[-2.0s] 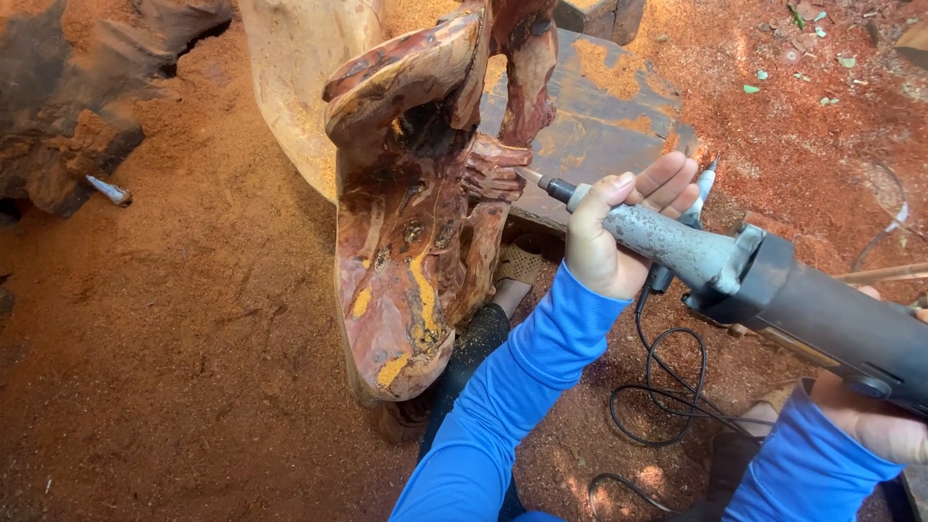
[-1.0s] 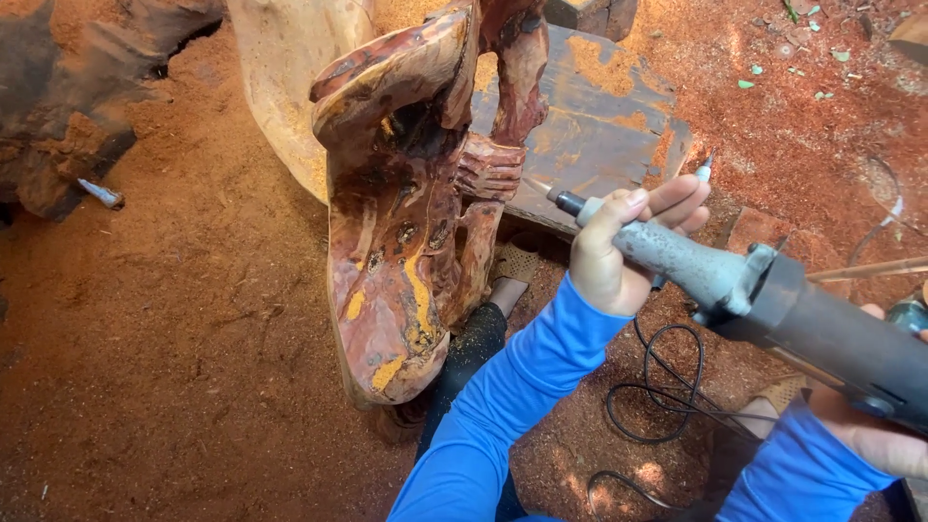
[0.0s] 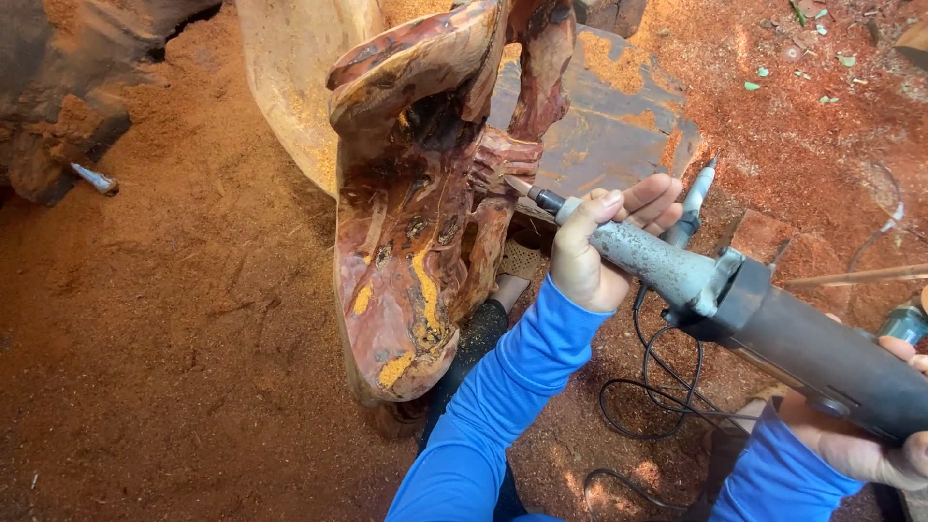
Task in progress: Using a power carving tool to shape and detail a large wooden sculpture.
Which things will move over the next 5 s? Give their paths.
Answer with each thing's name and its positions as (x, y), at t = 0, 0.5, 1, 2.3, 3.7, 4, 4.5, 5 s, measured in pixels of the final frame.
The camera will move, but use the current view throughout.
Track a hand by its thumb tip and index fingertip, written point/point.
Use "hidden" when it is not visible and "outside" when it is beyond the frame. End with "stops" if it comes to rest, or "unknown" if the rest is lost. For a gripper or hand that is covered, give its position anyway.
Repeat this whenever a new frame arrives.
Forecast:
large grey and black die grinder: (728, 299) (732, 299) (738, 300) (703, 324) (720, 324) (737, 327) (678, 310) (684, 300)
left hand: (618, 197)/(620, 219) (625, 201)/(628, 216) (634, 203)/(636, 215) (603, 220)/(605, 234) (621, 222)/(625, 238) (638, 226)/(645, 239) (581, 211)/(596, 197) (591, 204)/(591, 222)
right hand: (925, 442)/(917, 366) outside outside/(924, 377) (888, 462)/(905, 421) (907, 466)/(916, 414) (923, 470)/outside (846, 412)/(849, 384) (855, 390)/(853, 361)

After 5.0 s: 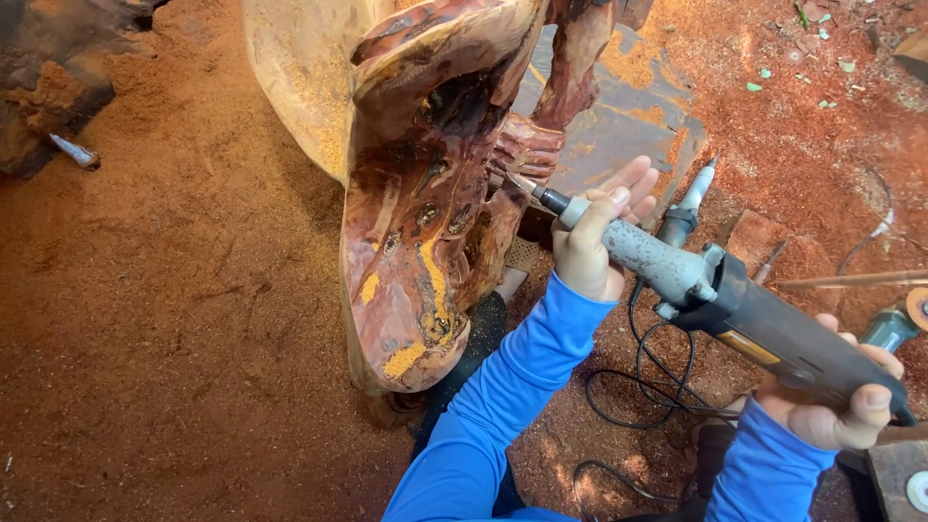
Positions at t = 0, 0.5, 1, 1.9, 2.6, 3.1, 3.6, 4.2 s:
large grey and black die grinder: (708, 293) (717, 276) (715, 273) (716, 264) (723, 265) (722, 262) (746, 252) (752, 247)
left hand: (622, 192)/(622, 211) (630, 189)/(640, 202) (631, 187)/(639, 183) (635, 177)/(631, 200) (640, 177)/(636, 200) (639, 177)/(638, 198) (652, 168)/(657, 185) (657, 165)/(665, 181)
right hand: (869, 387)/(867, 358) (877, 354)/(873, 332) (868, 345)/(854, 315) (862, 334)/(842, 306) (862, 330)/(846, 301) (862, 327)/(846, 299) (908, 324)/(891, 292) (907, 319)/(893, 286)

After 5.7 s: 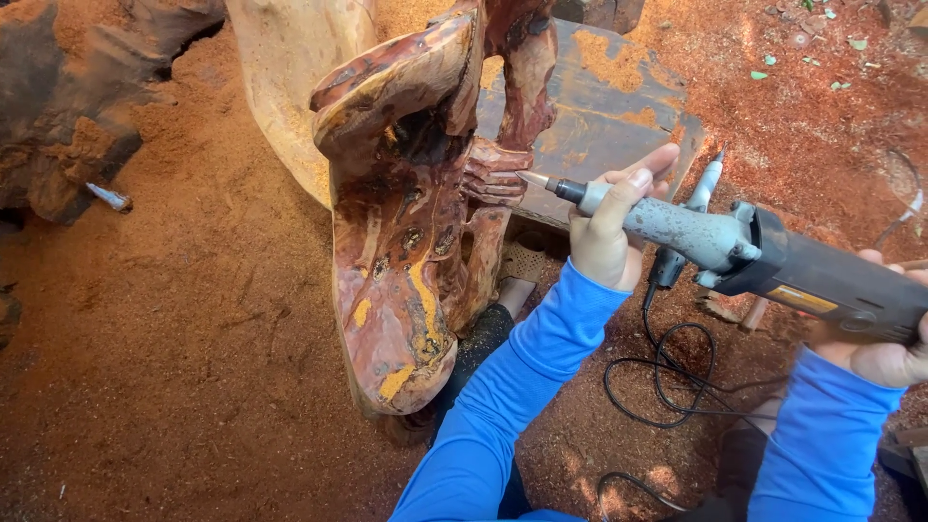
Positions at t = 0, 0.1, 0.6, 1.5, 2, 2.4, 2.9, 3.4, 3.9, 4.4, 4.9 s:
large grey and black die grinder: (754, 252) (761, 256) (692, 358) (749, 451) (738, 454) (717, 415) (674, 356) (679, 323) (668, 333) (670, 338) (651, 346)
left hand: (645, 173)/(656, 181) (653, 175)/(661, 184) (678, 248)/(680, 239) (523, 293)/(491, 260) (502, 278)/(467, 263) (542, 326)/(503, 287) (613, 263)/(592, 207) (558, 214)/(516, 175) (558, 221)/(522, 172) (567, 224)/(526, 175) (558, 225)/(528, 179)
right hand: outside/(916, 282) outside/(923, 288) (744, 453)/(710, 465) (747, 514)/(760, 403) (742, 512)/(759, 392) (703, 458)/(743, 360) (679, 397)/(662, 303) (708, 370)/(655, 260) (694, 381)/(643, 267) (699, 384)/(654, 273) (658, 392)/(630, 281)

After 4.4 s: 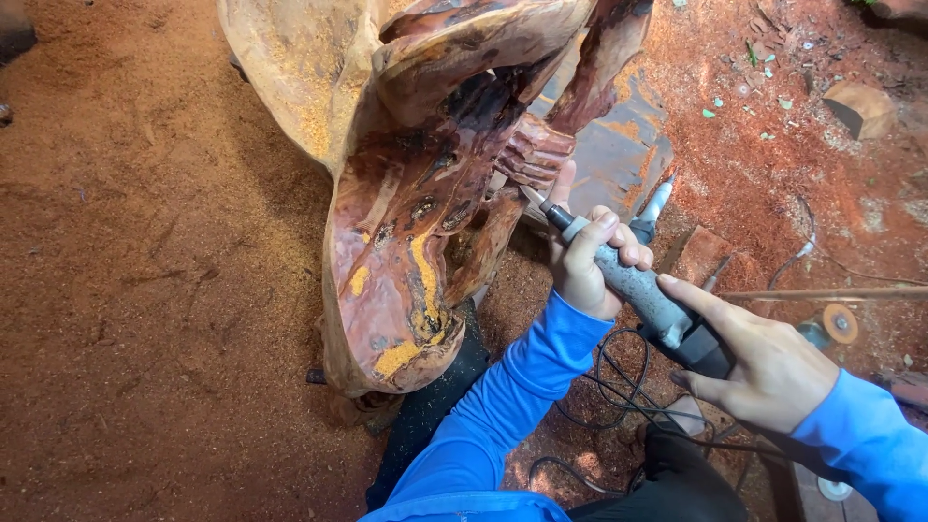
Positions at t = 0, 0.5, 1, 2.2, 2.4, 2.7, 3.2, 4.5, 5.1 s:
large grey and black die grinder: (687, 339) (668, 345) (686, 349) (671, 343) (662, 337) (667, 339) (672, 342) (697, 306) (696, 306)
left hand: (610, 219)/(565, 162) (599, 218)/(565, 168) (616, 225)/(585, 175) (622, 236)/(564, 180) (618, 232)/(553, 176) (621, 230)/(582, 195) (628, 236)/(555, 179) (621, 217)/(563, 161) (620, 217)/(563, 164)
right hand: (696, 383)/(669, 277) (661, 389)/(648, 282) (674, 393)/(665, 288) (706, 439)/(721, 353) (695, 434)/(709, 349) (698, 438)/(711, 350) (700, 440)/(713, 354) (754, 395)/(758, 294) (758, 393)/(758, 296)

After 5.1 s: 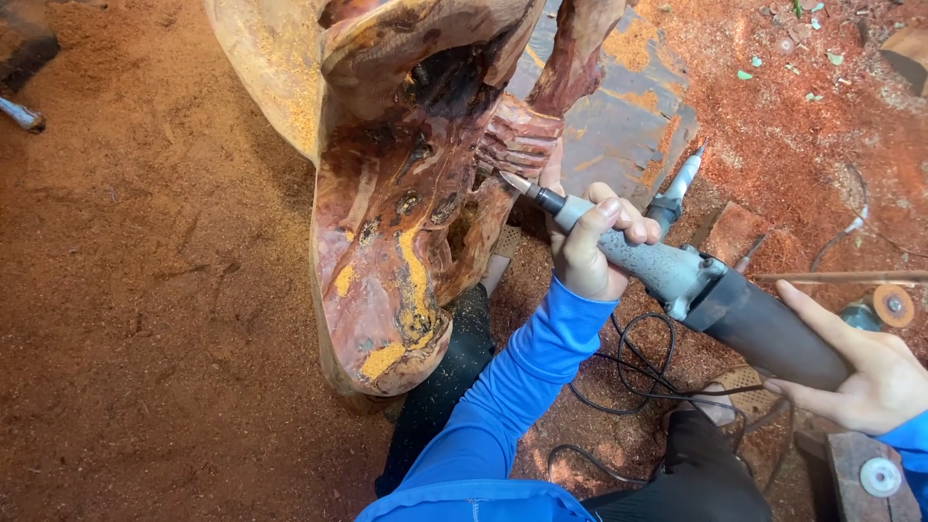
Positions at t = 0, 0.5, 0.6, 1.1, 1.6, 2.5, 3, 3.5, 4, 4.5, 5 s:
large grey and black die grinder: (708, 297) (707, 297) (708, 297) (704, 302) (706, 310) (594, 384) (562, 389) (599, 384) (633, 364) (647, 360) (674, 358)
left hand: (613, 203)/(554, 146) (615, 205)/(551, 139) (615, 203)/(551, 140) (615, 206)/(552, 140) (622, 207)/(563, 141) (548, 244)/(539, 170) (541, 238)/(542, 181) (563, 237)/(536, 171) (587, 232)/(535, 172) (608, 231)/(545, 175) (633, 240)/(576, 183)
right hand: (783, 389)/(785, 282) (778, 390)/(784, 281) (778, 389)/(784, 281) (769, 397)/(779, 288) (771, 404)/(782, 298) outside/(652, 434) outside/(620, 436) outside/(659, 428) (674, 497)/(689, 396) (692, 480)/(696, 385) (717, 470)/(719, 381)

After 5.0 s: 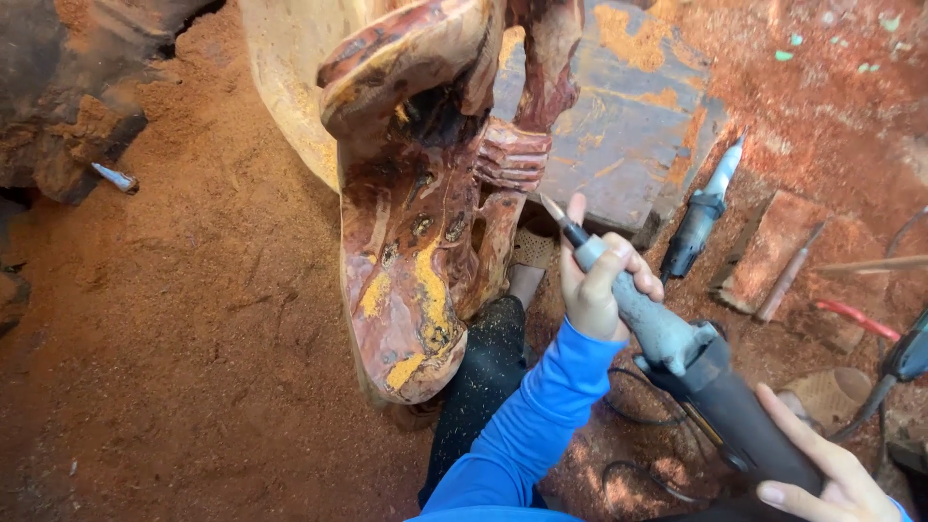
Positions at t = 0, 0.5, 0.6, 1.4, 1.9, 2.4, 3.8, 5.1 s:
large grey and black die grinder: (692, 362) (726, 304) (721, 300) (713, 297) (715, 295) (721, 285) (716, 283) (685, 311)
left hand: (624, 246)/(572, 196) (612, 209)/(549, 149) (605, 206)/(545, 148) (597, 192)/(555, 137) (601, 193)/(555, 136) (610, 184)/(561, 124) (615, 185)/(540, 136) (606, 198)/(555, 166)
right hand: (756, 481)/(756, 386) (831, 403)/(819, 296) (828, 400)/(813, 293) (812, 402)/(799, 295) (815, 397)/(801, 291) (811, 386)/(803, 284) (795, 372)/(781, 269) (745, 394)/(736, 307)

